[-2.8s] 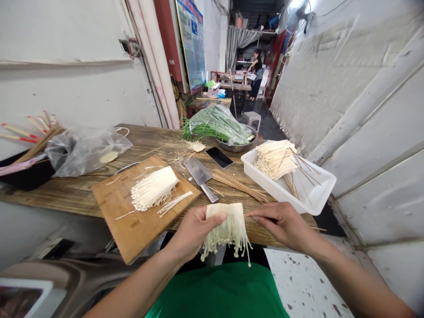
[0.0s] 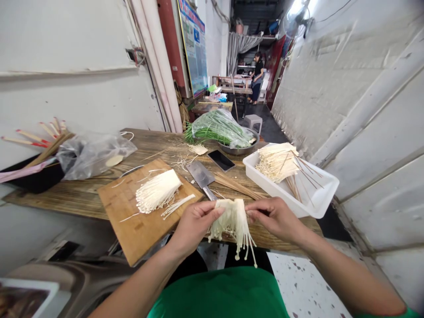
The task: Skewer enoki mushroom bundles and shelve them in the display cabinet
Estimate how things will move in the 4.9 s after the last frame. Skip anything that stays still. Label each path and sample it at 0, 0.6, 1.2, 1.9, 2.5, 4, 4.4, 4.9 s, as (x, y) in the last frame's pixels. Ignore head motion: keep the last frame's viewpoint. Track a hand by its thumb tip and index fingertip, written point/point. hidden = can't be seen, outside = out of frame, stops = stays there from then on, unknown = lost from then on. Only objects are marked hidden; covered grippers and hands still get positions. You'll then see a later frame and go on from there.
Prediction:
enoki mushroom bundle on a bamboo skewer: (232, 221) (231, 225) (228, 225) (225, 213) (224, 214) (217, 227) (219, 215) (240, 204)
small tuft of enoki strands: hidden hidden hidden hidden hidden hidden (191, 204) (150, 208)
left hand: (226, 210)/(232, 204) (226, 213)/(233, 209) (225, 213)/(232, 207) (215, 202)/(216, 204) (220, 201)/(218, 206) (214, 205)/(214, 209) (190, 189)/(192, 193) (160, 194)/(159, 199)
right hand: (249, 213)/(242, 218) (250, 218)/(237, 219) (247, 216)/(237, 219) (243, 207)/(238, 212) (238, 206)/(235, 210) (234, 214)/(231, 216) (234, 210)/(232, 214) (255, 201)/(253, 204)

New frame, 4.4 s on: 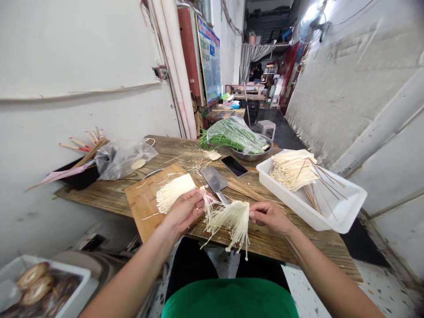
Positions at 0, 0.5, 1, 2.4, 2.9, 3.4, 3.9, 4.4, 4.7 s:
enoki mushroom bundle on a bamboo skewer: (233, 219) (255, 210) (252, 207) (205, 198) (208, 194) (209, 198) (210, 200) (214, 198) (209, 200)
small tuft of enoki strands: (207, 206) (171, 208) (202, 199) hidden hidden hidden hidden hidden hidden
left hand: (207, 192)/(208, 196) (180, 194)/(178, 200) (205, 197)/(202, 202) unknown
right hand: (249, 215)/(247, 219) (270, 207)/(268, 210) (265, 208)/(266, 215) (216, 231)/(204, 229) (205, 229)/(196, 231) (205, 234)/(197, 231) (208, 233)/(199, 230) stops

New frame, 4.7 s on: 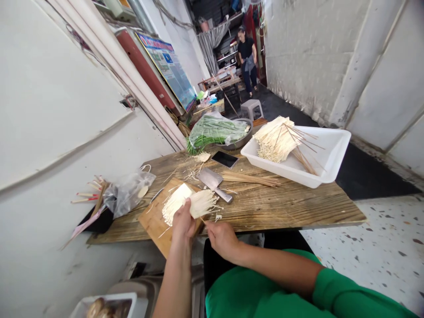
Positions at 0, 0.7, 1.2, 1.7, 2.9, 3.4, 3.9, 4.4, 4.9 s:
enoki mushroom bundle on a bamboo skewer: (201, 203) (198, 196) (193, 186) (196, 183) (201, 180) (208, 181) (217, 185) stops
left hand: (190, 200)/(195, 198) (178, 193)/(181, 188) (179, 176)/(184, 172) (186, 170)/(188, 168) (188, 180)/(197, 178) (201, 187)/(204, 180) (212, 190)/(212, 183) (206, 188)/(211, 187) (207, 185)/(211, 185)
right hand: (209, 229)/(203, 229) (218, 199)/(217, 206) (211, 176)/(219, 177) (200, 169)/(214, 169) (208, 177)/(205, 179) (218, 215)/(210, 201) (219, 222)/(211, 202) (220, 222)/(212, 204) (221, 221)/(214, 204)

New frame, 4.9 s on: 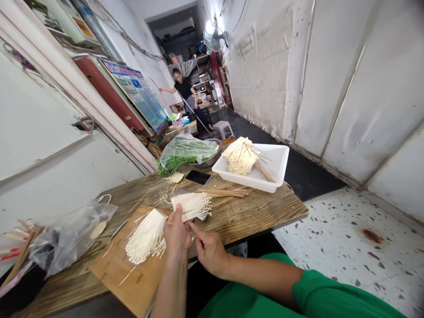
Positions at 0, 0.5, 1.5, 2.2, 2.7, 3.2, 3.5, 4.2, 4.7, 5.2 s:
enoki mushroom bundle on a bamboo skewer: (190, 206) (192, 206) (187, 213) (185, 207) (186, 211) (191, 207) (191, 210) (197, 213) stops
left hand: (181, 206)/(185, 205) (180, 207)/(185, 205) (173, 207)/(178, 207) (163, 203)/(163, 195) (177, 200)/(183, 195) (179, 204)/(181, 198) (181, 203)/(183, 198) (185, 208)/(188, 204) (180, 204)/(182, 200) (185, 205)/(187, 201)
right hand: (197, 241)/(189, 224) (196, 242)/(188, 226) (195, 247)/(187, 232) (207, 206)/(198, 206) (205, 200)/(200, 197) (194, 200)/(195, 199) (188, 203)/(188, 202) (189, 204)/(193, 207) (199, 196)/(204, 197) (193, 205)/(192, 201)

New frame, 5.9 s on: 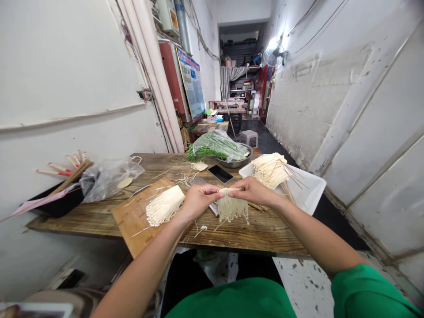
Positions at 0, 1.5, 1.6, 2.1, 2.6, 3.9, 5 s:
enoki mushroom bundle on a bamboo skewer: (232, 204) (228, 200) (225, 197) (222, 179) (246, 153) (271, 163) (271, 163)
steel cleaver: (211, 204) (211, 204) (211, 204) (211, 204) (211, 204) (211, 204) (203, 175)
left hand: (225, 194)/(225, 194) (222, 192)/(223, 191) (218, 190)/(218, 188) (212, 181)/(214, 176) (218, 193)/(213, 185) (165, 213)/(163, 205) (180, 186)/(175, 180)
right hand: (228, 195)/(225, 196) (236, 197)/(230, 188) (245, 195)/(240, 192) (263, 181)/(257, 184) (283, 166)/(276, 167) (257, 215)/(255, 215) (212, 194)/(211, 189)

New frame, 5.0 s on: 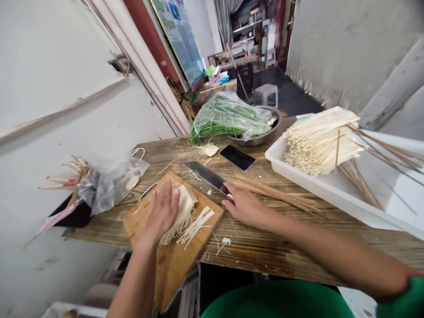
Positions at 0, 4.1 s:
steel cleaver: (208, 177) (209, 196)
left hand: (180, 195)/(173, 183) (189, 191)/(182, 183)
right hand: (226, 201)/(224, 192) (209, 204)/(211, 208)

